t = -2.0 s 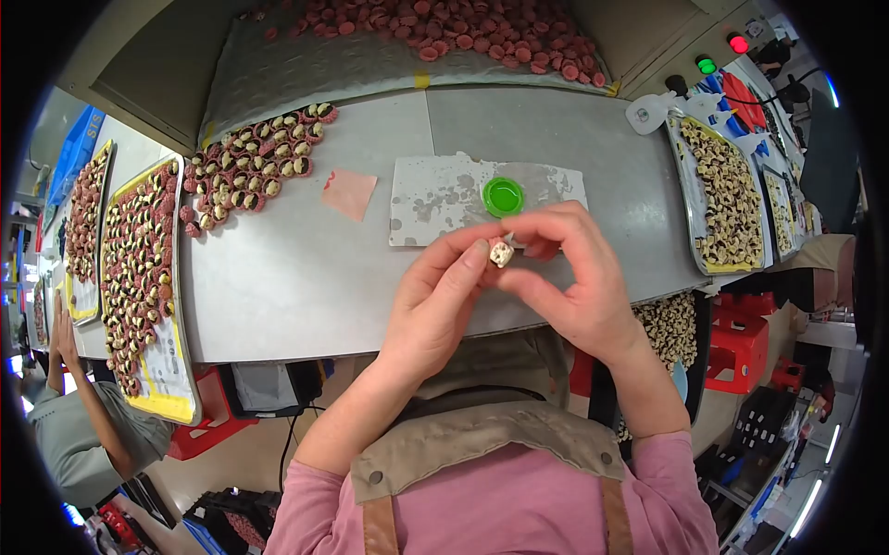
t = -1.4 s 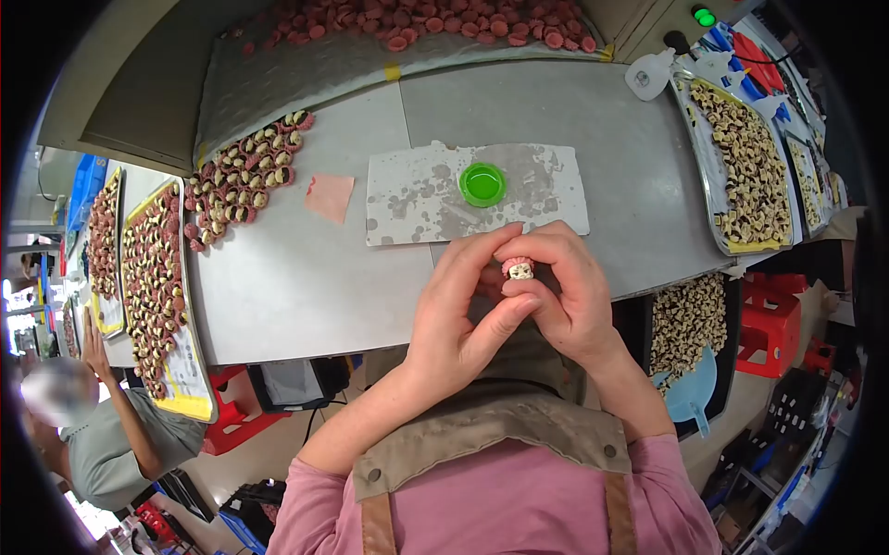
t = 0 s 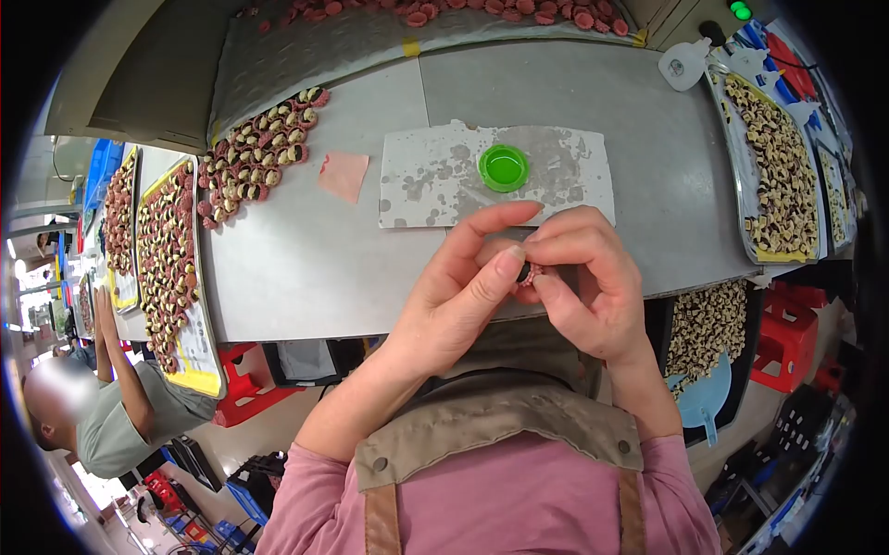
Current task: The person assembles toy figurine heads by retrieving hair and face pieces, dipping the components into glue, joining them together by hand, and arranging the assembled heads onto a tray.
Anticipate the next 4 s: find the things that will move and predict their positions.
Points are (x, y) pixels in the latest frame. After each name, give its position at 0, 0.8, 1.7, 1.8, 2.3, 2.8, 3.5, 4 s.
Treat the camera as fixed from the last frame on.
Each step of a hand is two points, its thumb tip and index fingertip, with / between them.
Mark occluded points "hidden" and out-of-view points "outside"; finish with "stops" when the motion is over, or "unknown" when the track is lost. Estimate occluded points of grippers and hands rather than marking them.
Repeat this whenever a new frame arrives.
figurine head with pink hair: (526, 273) (183, 321) hidden hidden hidden hidden hidden hidden
pink hair piece: hidden hidden hidden hidden hidden (510, 227) (472, 220) (451, 214)
cream figurine face piece: hidden hidden hidden hidden hidden (696, 203) (646, 198) (503, 168)
left hand: (509, 250)/(525, 206) (191, 327)/(178, 322) (424, 26)/(420, 14) (412, 21)/(408, 6) (384, 164)/(394, 128) (487, 230)/(503, 190) (437, 218)/(469, 182) (422, 223)/(455, 177)
right hand: (536, 281)/(534, 253) (561, 264)/(563, 238) (742, 225)/(739, 208) (785, 209)/(781, 196) (753, 141)/(756, 137) (694, 213)/(691, 190) (659, 207)/(659, 195) (527, 175)/(516, 156)

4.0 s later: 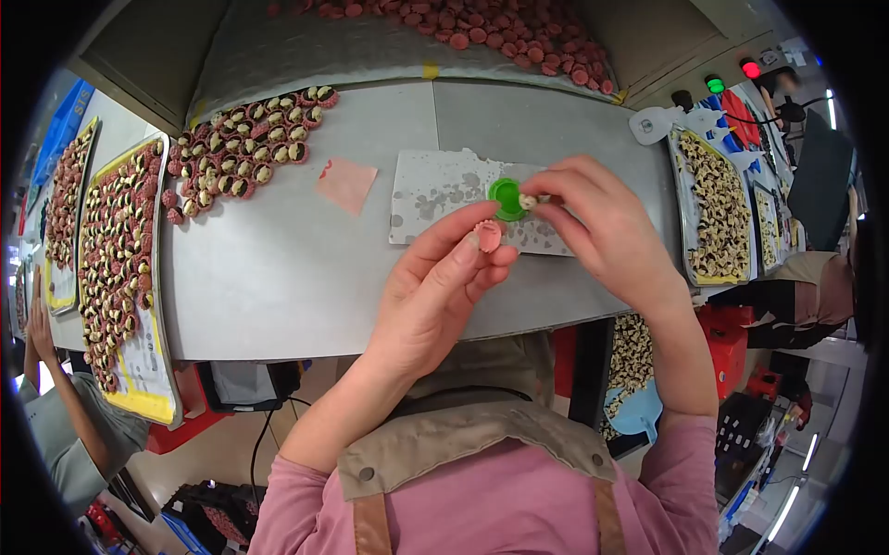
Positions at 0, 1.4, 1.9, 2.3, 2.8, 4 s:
pink hair piece: (488, 236) (488, 240) (487, 238) (498, 240) (544, 279) (528, 291)
cream figurine face piece: (528, 201) (525, 233) (499, 241) (506, 241) (547, 291) (517, 293)
left hand: (468, 241)/(486, 202) (460, 244)/(482, 213) (467, 247)/(479, 215) (484, 259)/(483, 222) (534, 316)/(513, 211) (514, 271)/(515, 234)
right hand: (547, 210)/(542, 193) (540, 247)/(533, 215) (513, 253)/(514, 223) (517, 254)/(519, 226) (527, 313)/(530, 264) (529, 300)/(523, 270)

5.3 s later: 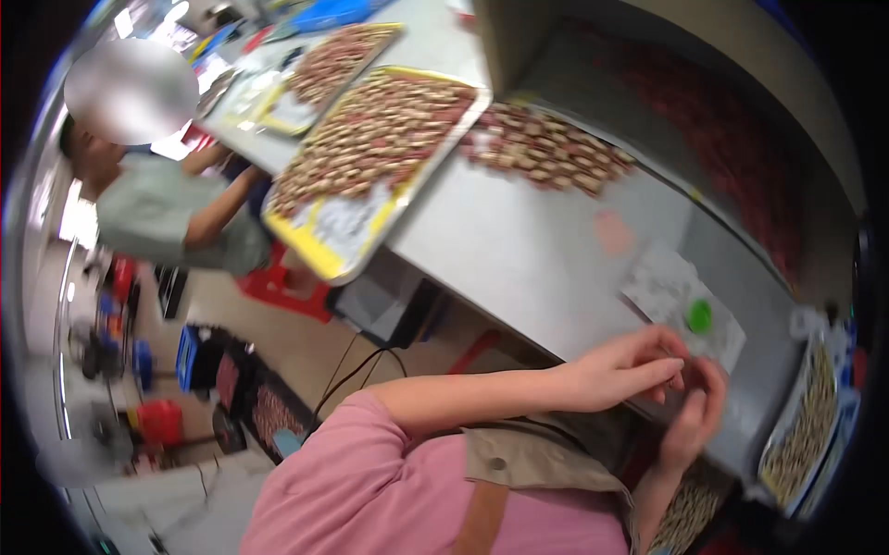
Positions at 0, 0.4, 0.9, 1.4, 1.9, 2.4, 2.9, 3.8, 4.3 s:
left hand: (673, 368)/(685, 357) (371, 212)/(360, 193) (368, 198)/(363, 173) (655, 119)/(655, 101) (649, 109)/(646, 101) (674, 129)/(682, 110) (673, 361)/(684, 343) (671, 338)/(686, 323) (665, 327)/(683, 315)
right hand: (695, 389)/(697, 364) (681, 393)/(684, 369) (674, 394)/(678, 375) (675, 392)/(677, 381) (783, 436)/(787, 429) (779, 450)/(781, 442) (790, 445)/(795, 437) (740, 430)/(756, 411) (743, 425)/(754, 410)

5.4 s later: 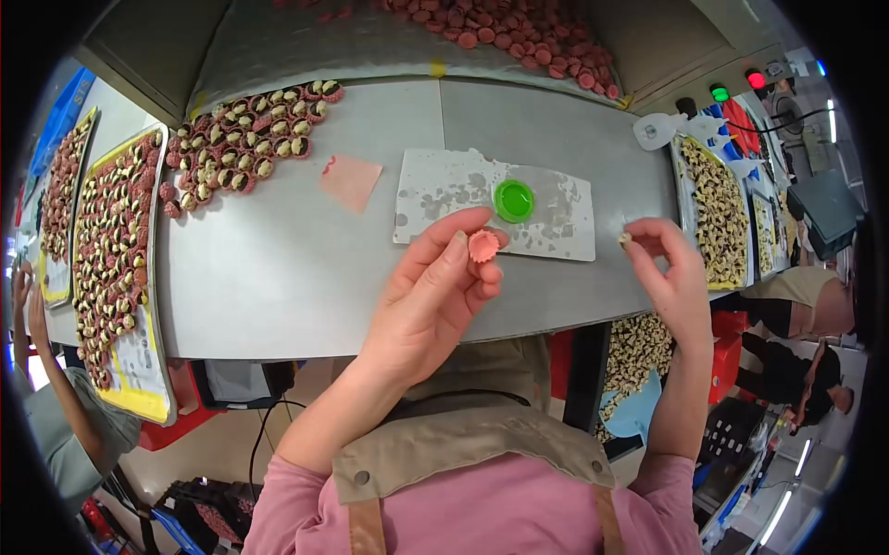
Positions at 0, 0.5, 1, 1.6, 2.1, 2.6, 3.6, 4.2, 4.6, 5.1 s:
pink hair piece: (482, 246) (485, 241) (486, 241) (484, 243) (508, 254) (543, 290) (539, 296) (238, 319) (131, 323) hidden
cream figurine face piece: (625, 239) (510, 199) (542, 202) (494, 250) (514, 257) (548, 298) (532, 294) (233, 317) (128, 321) hidden
left hand: (454, 244)/(478, 210) (461, 248)/(477, 205) (461, 240)/(483, 209) (462, 244)/(490, 218) (495, 269)/(497, 220) (555, 334)/(541, 244) (533, 270)/(527, 235) (518, 288)/(522, 253) (139, 324)/(122, 313) (141, 327)/(120, 320)
right hand: (633, 247)/(634, 234) (528, 206)/(528, 194) (551, 216)/(541, 192) (505, 261)/(506, 235) (512, 280)/(523, 246) (520, 317)/(531, 280) (542, 305)/(554, 278) (535, 310)/(539, 278) (548, 311)/(539, 275) (537, 312)/(532, 284)

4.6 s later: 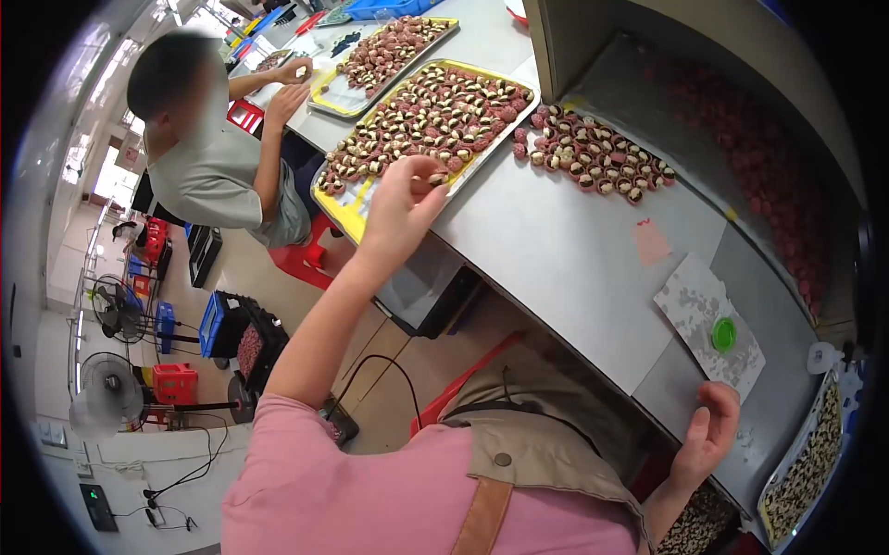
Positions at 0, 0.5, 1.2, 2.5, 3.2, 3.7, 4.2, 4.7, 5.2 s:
pink hair piece: hidden hidden hidden hidden (710, 362) (708, 351) (708, 342) (713, 339) (716, 348)
cream figurine face piece: hidden hidden hidden hidden (752, 423) (750, 419) (731, 332) (725, 335) (731, 356)
left hand: (445, 187)/(435, 169) (431, 191)/(420, 170) (687, 121)/(682, 100) (717, 379)/(727, 372) (706, 348)/(722, 340) (702, 334)/(718, 332) (698, 329)/(715, 317) (704, 330)/(717, 317) (708, 338)/(722, 331)
right hand: (699, 411)/(707, 388) (692, 408)/(699, 391) (774, 448)/(786, 436) (741, 458)/(750, 451) (747, 435)/(757, 420) (748, 430)/(759, 420) (734, 344)/(741, 336) (730, 349)/(734, 337) (734, 367)/(738, 350)

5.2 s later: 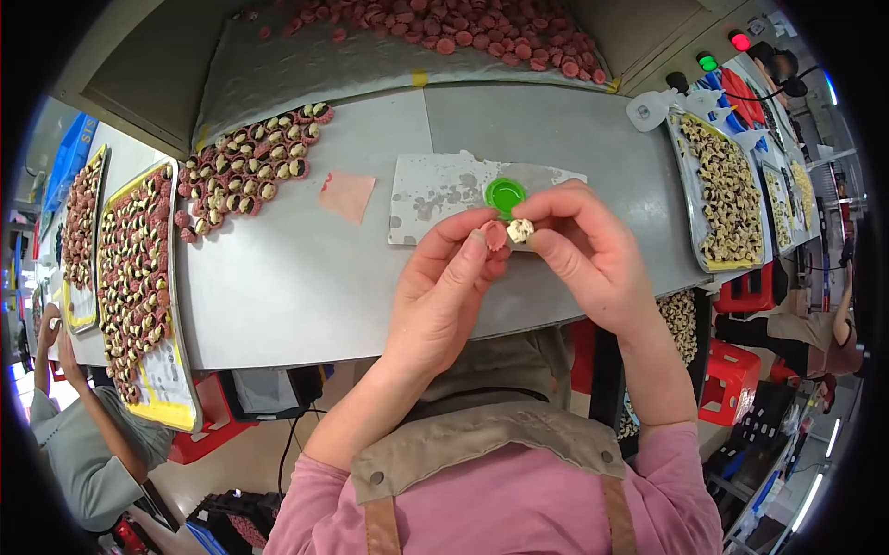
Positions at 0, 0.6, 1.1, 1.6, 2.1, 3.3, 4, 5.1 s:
pink hair piece: (495, 236) (495, 233) (534, 269) (546, 283) (539, 302) hidden (162, 331) hidden
cream figurine face piece: (520, 230) (503, 236) (541, 275) (548, 291) (532, 303) hidden (160, 329) hidden
left hand: (471, 241)/(488, 210) (480, 248)/(486, 213) (518, 279)/(495, 205) (559, 314)/(546, 246) (540, 286)/(534, 258) (302, 326)/(304, 296) (166, 340)/(157, 327) (447, 154)/(441, 127)
right hand: (535, 238)/(523, 216) (515, 246)/(518, 221) (524, 300)/(525, 246) (528, 308)/(537, 274) (511, 334)/(532, 291) (540, 302)/(536, 264) (519, 312)/(520, 286) (714, 217)/(717, 208)

